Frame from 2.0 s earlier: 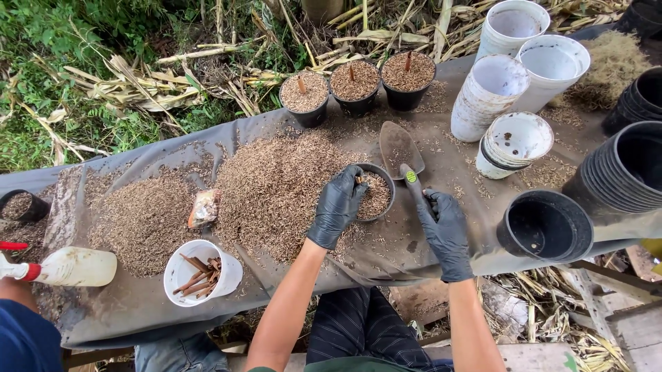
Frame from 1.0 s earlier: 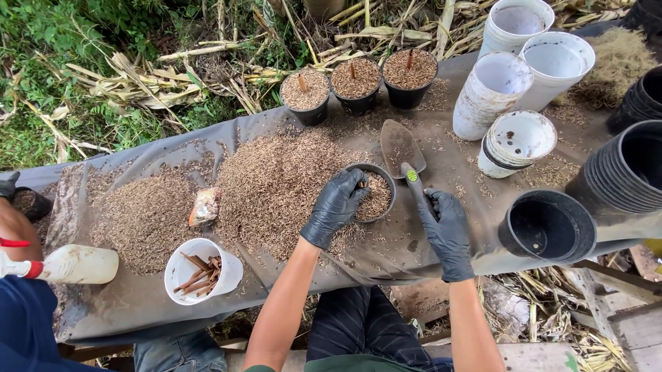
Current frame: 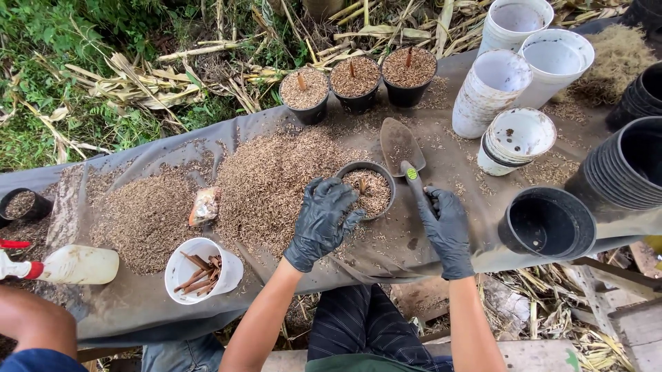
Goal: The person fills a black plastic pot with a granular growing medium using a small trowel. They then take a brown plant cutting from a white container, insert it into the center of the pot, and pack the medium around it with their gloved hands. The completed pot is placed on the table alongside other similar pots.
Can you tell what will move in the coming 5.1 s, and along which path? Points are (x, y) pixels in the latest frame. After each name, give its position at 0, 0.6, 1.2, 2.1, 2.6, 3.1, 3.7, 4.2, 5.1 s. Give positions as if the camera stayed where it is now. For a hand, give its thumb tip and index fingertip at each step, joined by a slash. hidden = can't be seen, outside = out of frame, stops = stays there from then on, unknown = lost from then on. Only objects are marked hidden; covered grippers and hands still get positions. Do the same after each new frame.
left hand: (367, 218)/(361, 195) (365, 220)/(356, 189) (364, 218)/(356, 196) (400, 235)/(393, 198) (400, 225)/(393, 190) (386, 235)/(378, 204) (373, 213)/(361, 188) (376, 212)/(358, 174) (374, 214)/(354, 173)
right hand: (417, 201)/(425, 191) (417, 201)/(425, 192) (417, 199)/(424, 190) (417, 199)/(424, 191) (417, 200)/(424, 190) (417, 199)/(424, 189) (417, 200)/(425, 191) (424, 200)/(432, 188) (363, 189)/(360, 156)

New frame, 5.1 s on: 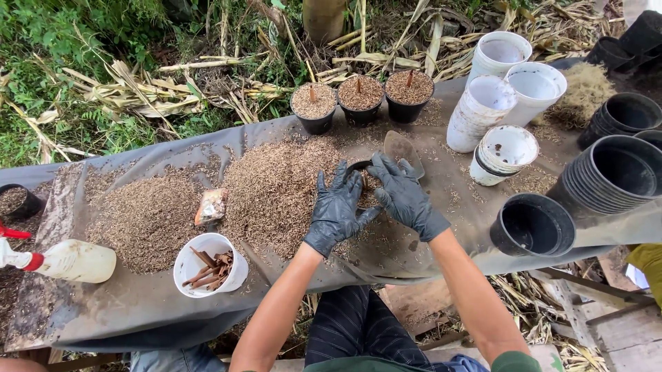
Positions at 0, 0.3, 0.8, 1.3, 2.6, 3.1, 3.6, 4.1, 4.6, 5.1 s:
left hand: (382, 212)/(363, 175) (380, 210)/(366, 174) (380, 212)/(369, 181) (376, 206)/(365, 183) (373, 194)/(363, 176) (376, 200)/(369, 181) (374, 208)/(360, 189) (370, 213)/(362, 198) (364, 218)/(362, 209) (365, 216)/(363, 211)
right hand: (371, 190)/(368, 161) (369, 199)/(368, 165) (370, 205)/(372, 165) (369, 207)/(373, 169) (362, 200)/(364, 162) (367, 200)/(366, 162) (372, 201)/(373, 164) (371, 214)/(372, 170) (378, 210)/(368, 179) (377, 208)/(371, 174)

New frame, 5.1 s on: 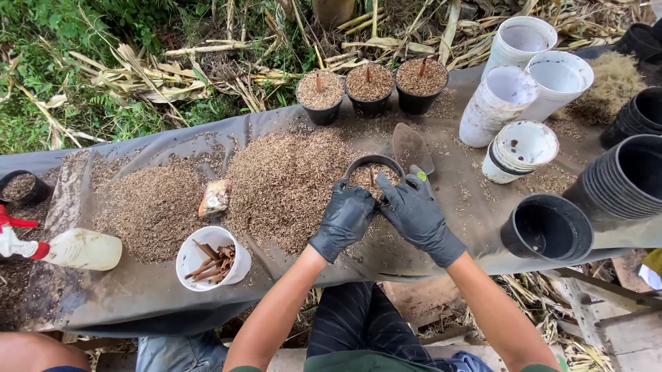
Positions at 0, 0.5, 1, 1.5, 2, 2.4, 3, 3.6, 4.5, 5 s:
left hand: (371, 215)/(369, 210) (375, 214)/(373, 208) (375, 215)/(377, 200) (376, 218)/(374, 196) (381, 215)/(375, 196) (381, 214)/(365, 172) (379, 211)/(361, 186) (376, 212)/(365, 201) (386, 215)/(378, 207) (382, 212)/(373, 204)
right hand: (383, 208)/(378, 174) (385, 202)/(374, 171) (381, 206)/(376, 171) (374, 213)/(377, 175) (375, 204)/(382, 165) (379, 198)/(381, 164) (368, 199)/(372, 154) (375, 209)/(378, 171) (375, 211)/(375, 174) (374, 206)/(374, 180)

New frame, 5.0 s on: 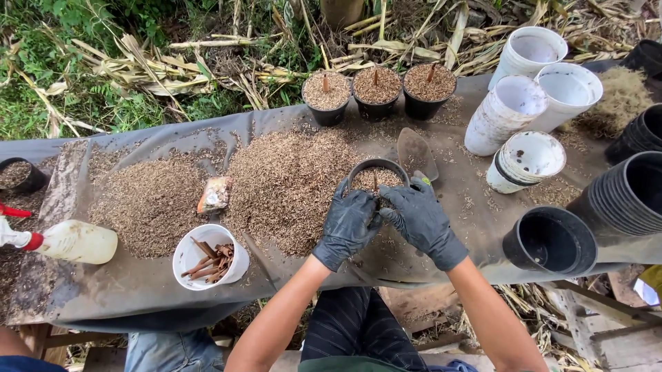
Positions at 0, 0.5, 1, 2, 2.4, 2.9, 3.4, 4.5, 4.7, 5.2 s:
black plastic pot: (378, 186) (378, 186) (378, 186) (378, 186) (378, 186) (378, 186) (377, 186) (289, 204) (288, 211) (312, 207)
brown plant cutting: (375, 182) (375, 182) (375, 182) (375, 182) (375, 182) (375, 182) (374, 180) (278, 200) (277, 208) (305, 202)
left hand: (384, 218)/(376, 209) (388, 214)/(374, 184) (386, 214)/(370, 179) (384, 212)/(375, 178) (384, 212)/(369, 183) (378, 216)/(365, 200) (381, 221)/(367, 207) (299, 235)/(281, 230) (293, 241)/(281, 235) (319, 233)/(307, 232)
right hand: (377, 211)/(378, 185) (376, 216)/(374, 185) (378, 210)/(383, 181) (374, 202)/(375, 162) (374, 211)/(379, 167) (376, 216)/(383, 175) (379, 214)/(384, 190) (343, 214)/(356, 177) (317, 209)/(331, 175) (343, 170)/(348, 170)

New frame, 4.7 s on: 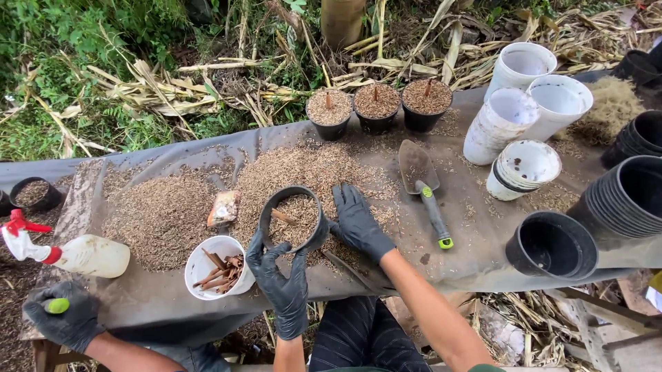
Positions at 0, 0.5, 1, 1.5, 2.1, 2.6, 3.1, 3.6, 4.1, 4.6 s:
black plastic pot: (294, 220) (317, 216) (362, 196) stops
brown plant cutting: (283, 217) (310, 211) (360, 193) (358, 190) (358, 190) (358, 190) (358, 190) (358, 190) (358, 190) hidden
handful of granular growing medium: hidden hidden (384, 143) (373, 150) (363, 157) (368, 156) (364, 163) (354, 168) hidden hidden
left hand: (299, 249)/(287, 243) (324, 241)/(313, 240) (369, 222)/(355, 218) (346, 194)/(331, 171) (337, 177)/(350, 160) (334, 177)/(346, 161) (335, 179)/(343, 163) (335, 180)/(340, 162) (334, 180)/(342, 163) (338, 182)/(343, 168)
right hand: (321, 219)/(334, 186) (345, 181)/(350, 181) (367, 144)/(373, 138) (359, 152)/(367, 138) (356, 157)/(368, 142) (364, 154)/(370, 144) (358, 161)/(365, 147) (356, 158)/(355, 153) (356, 157)/(346, 173) (366, 150)/(354, 156)

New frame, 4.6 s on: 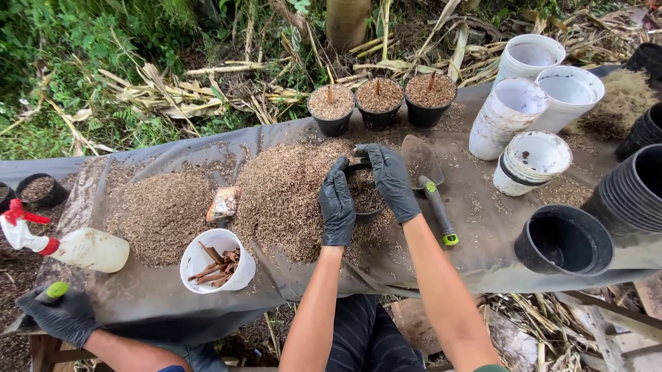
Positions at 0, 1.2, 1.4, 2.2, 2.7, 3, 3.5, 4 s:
left hand: (337, 172)/(343, 159) (341, 175)/(346, 164) (341, 175)/(347, 165) (342, 175)/(347, 165) (344, 171)/(350, 162) (351, 175)/(357, 163) (356, 193)/(354, 186) (360, 200)/(350, 187)
right hand: (367, 140)/(354, 147) (368, 143)/(356, 153) (363, 146)/(357, 157) (365, 148)/(356, 159) (360, 146)/(351, 160) (374, 141)/(363, 145) (365, 212)/(366, 185) (361, 212)/(360, 193)

